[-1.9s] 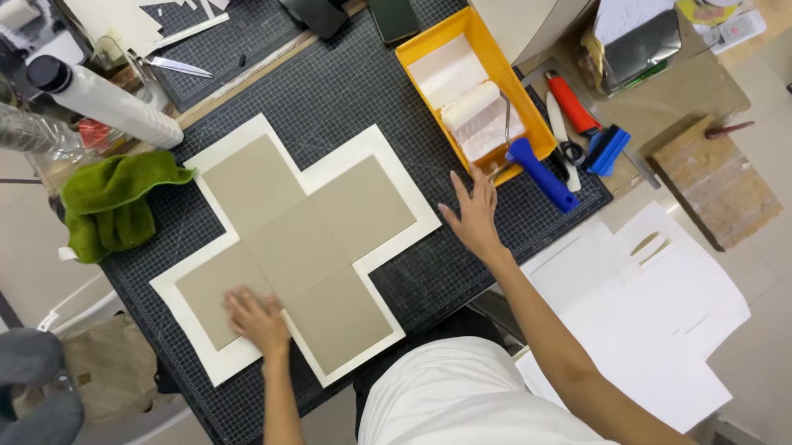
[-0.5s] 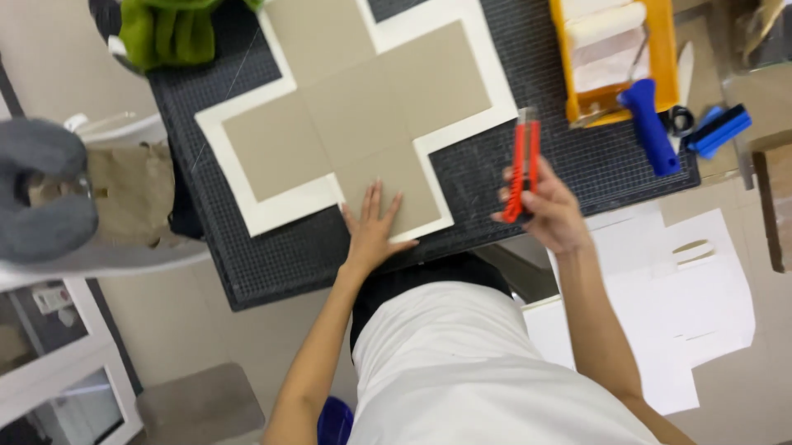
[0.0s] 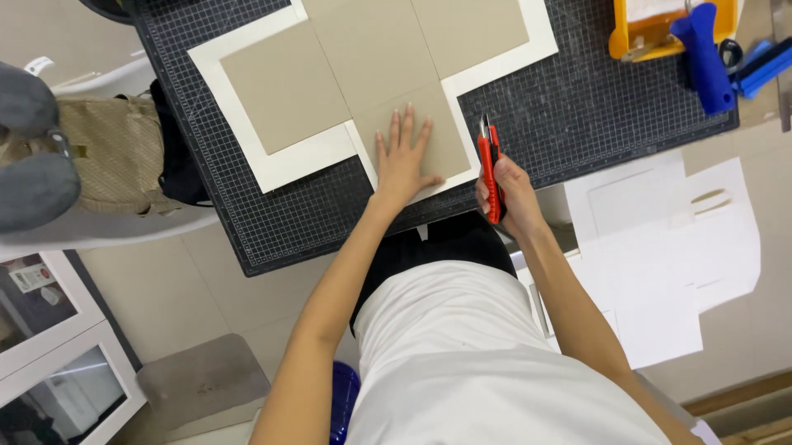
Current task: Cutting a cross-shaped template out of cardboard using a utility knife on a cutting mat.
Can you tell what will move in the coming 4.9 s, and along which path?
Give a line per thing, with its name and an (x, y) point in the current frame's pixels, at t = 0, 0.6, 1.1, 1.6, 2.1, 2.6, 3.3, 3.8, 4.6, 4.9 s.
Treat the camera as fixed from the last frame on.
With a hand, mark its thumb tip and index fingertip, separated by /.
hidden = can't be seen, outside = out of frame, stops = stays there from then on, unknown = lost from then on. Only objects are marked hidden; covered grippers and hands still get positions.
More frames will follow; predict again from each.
cross-shaped cardboard template: (380, 52) (370, 52) (370, 52) (370, 52) (370, 52) (370, 52) (366, 62) (385, 71) (372, 76) (372, 76)
red utility knife: (490, 169) (476, 177) (479, 141) (450, 103) (449, 98) (479, 178) (509, 190) (410, 135) (388, 116) (400, 132)
left hand: (440, 183)/(431, 121) (446, 170)/(432, 94) (453, 169)/(433, 91) (429, 142)/(433, 88) (454, 167)/(431, 86) (456, 165)/(432, 86) (411, 200)/(412, 200) (374, 115)/(363, 80) (385, 108)/(365, 73) (383, 107)/(362, 71)
right hand: (499, 154)/(479, 170) (477, 154)/(468, 166) (465, 136)/(482, 128) (454, 122)/(450, 93) (458, 112)/(447, 89) (489, 197)/(479, 171) (511, 180)/(501, 170) (414, 150)/(402, 118) (402, 129)/(386, 111) (413, 146)/(396, 126)

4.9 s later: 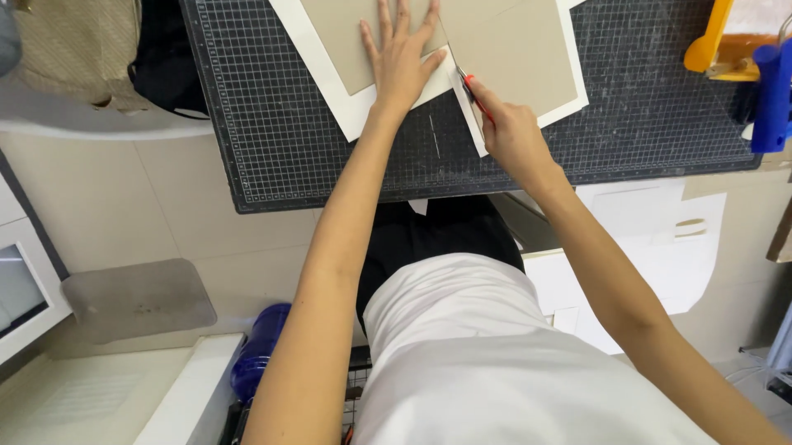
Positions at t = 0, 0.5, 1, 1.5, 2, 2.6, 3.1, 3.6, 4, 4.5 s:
cross-shaped cardboard template: (460, 19) (460, 19) (460, 19) (460, 19) (460, 19) (460, 19) outside outside outside outside
red utility knife: (470, 89) (507, 176) (465, 78) (458, 75) (460, 71) (475, 110) (550, 183) (589, 97) outside (524, 31)
left hand: (445, 52)/outside (446, 50)/outside (446, 54)/(439, 1) (448, 52)/outside (447, 52)/outside (446, 50)/outside (403, 34)/outside (326, 59)/(306, 46) (430, 194)/(421, 186) (499, 136)/(494, 121)
right hand: (480, 109)/(468, 80) (521, 201)/(506, 168) (471, 102)/(469, 66) (472, 109)/(463, 67) (464, 93)/(461, 62) (491, 139)/(476, 104) (546, 188)/(537, 158) (554, 100)/(575, 96) outside (512, 57)/(528, 20)

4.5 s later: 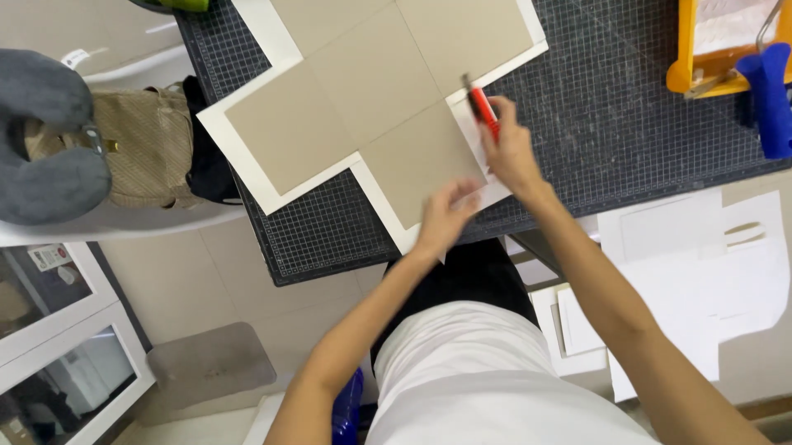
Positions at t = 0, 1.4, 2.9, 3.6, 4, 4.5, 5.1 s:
red utility knife: (484, 111) (498, 183) outside outside (551, 8) outside outside
left hand: (484, 198)/(479, 183) (463, 165)/(439, 100) (503, 35)/outside (509, 29)/outside (512, 33)/outside (510, 31)/outside (505, 34)/outside
right hand: (479, 133)/(485, 103) (519, 211)/(500, 180) (548, 1)/outside outside (566, 35)/outside outside outside

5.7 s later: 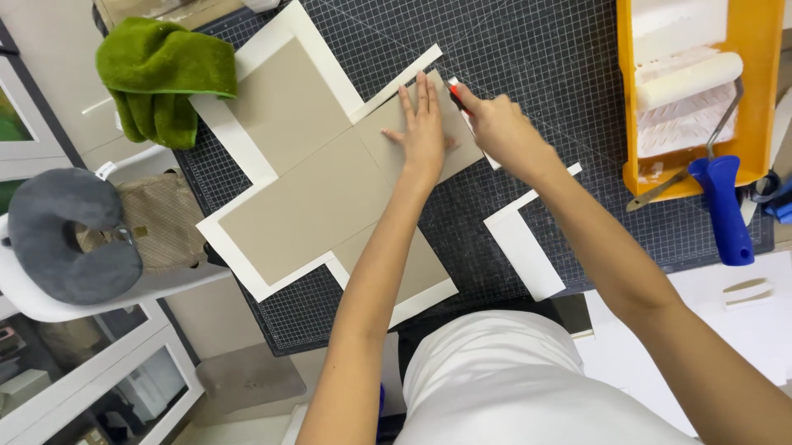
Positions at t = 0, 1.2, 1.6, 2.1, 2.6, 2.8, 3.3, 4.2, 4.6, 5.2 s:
cross-shaped cardboard template: (340, 188) (342, 188) (362, 186) (370, 198) (370, 198) (370, 198) (370, 198) (370, 198) (369, 168) (328, 195)
red utility knife: (458, 96) (454, 242) (469, 222) (383, 262) (381, 258) (380, 257) (392, 272) (479, 331) (506, 275) (493, 188)
narrow white paper strip: (476, 133) (559, 134) stops
left hand: (459, 143)/(428, 78) (376, 290)/(368, 278) (403, 277)/(400, 266) (372, 244)/(356, 210) (378, 249)/(359, 211) (377, 249)/(358, 211) (372, 251)/(354, 214) (374, 245)/(355, 208) (282, 213)/(262, 210) (319, 301)/(316, 307)
right hand: (470, 110)/(454, 88) (448, 247)/(449, 244) (468, 238)/(466, 234) (399, 279)/(383, 260) (401, 273)/(380, 260) (403, 272)/(378, 260) (417, 286)/(389, 271) (487, 345)/(469, 316) (487, 275)/(498, 273) (476, 214)/(485, 198)

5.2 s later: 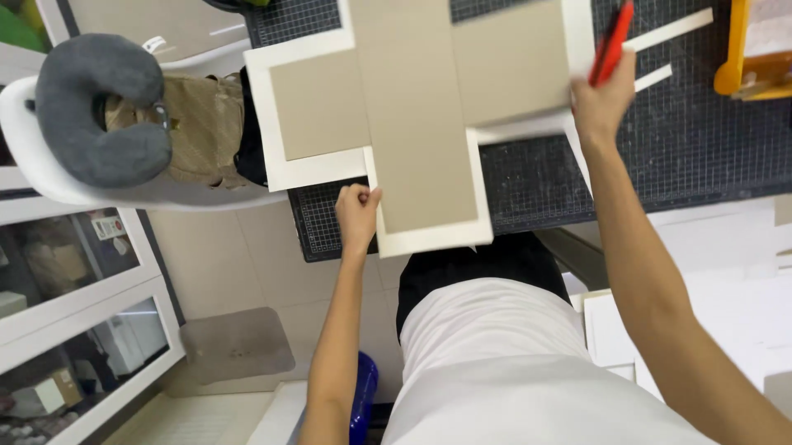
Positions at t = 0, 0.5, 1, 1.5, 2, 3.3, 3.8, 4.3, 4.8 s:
red utility knife: (611, 44) (490, 122) (478, 107) (494, 157) (527, 220) outside outside (609, 57) (687, 39)
left hand: (377, 191)/(373, 198) (474, 174)/(463, 108) (472, 175)/(468, 101) (475, 179)/(465, 102) (482, 182)/(465, 100) (534, 37)/outside (545, 45)/outside (552, 52)/outside (313, 109)/(271, 105)
right hand: (580, 84)/(599, 58) (486, 138)/(487, 109) (489, 132)/(482, 100) (506, 183)/(496, 150) (535, 239)/(524, 209) outside outside (620, 81)/(608, 54) (681, 57)/(703, 28)

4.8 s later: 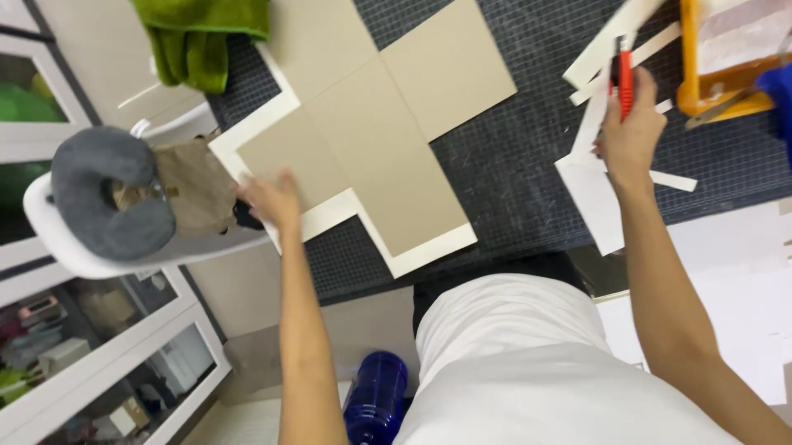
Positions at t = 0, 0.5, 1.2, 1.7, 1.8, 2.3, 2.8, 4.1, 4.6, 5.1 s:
cross-shaped cardboard template: (366, 121) (358, 143) (266, 229) stops
red utility knife: (622, 79) (467, 154) (414, 170) (409, 163) (409, 163) (421, 174) (496, 234) (503, 100) (413, 171) (411, 160)
wide white paper strip: (606, 44) (579, 60) stops
left hand: (284, 172)/(245, 175) (273, 197)/(264, 197) (405, 151)/(385, 117) (407, 153)/(383, 120) (407, 153)/(384, 120) (407, 152)/(382, 118) (406, 151)/(385, 119) (418, 258)/(425, 255) (430, 199)/(394, 142) (432, 200)/(396, 143)
right hand: (619, 97)/(636, 67) (461, 153)/(464, 156) (430, 188)/(413, 168) (432, 183)/(411, 165) (433, 185)/(410, 167) (449, 190)/(417, 172) (519, 256)/(495, 234) (477, 120)/(489, 113) (417, 185)/(406, 159) (424, 181)/(410, 153)

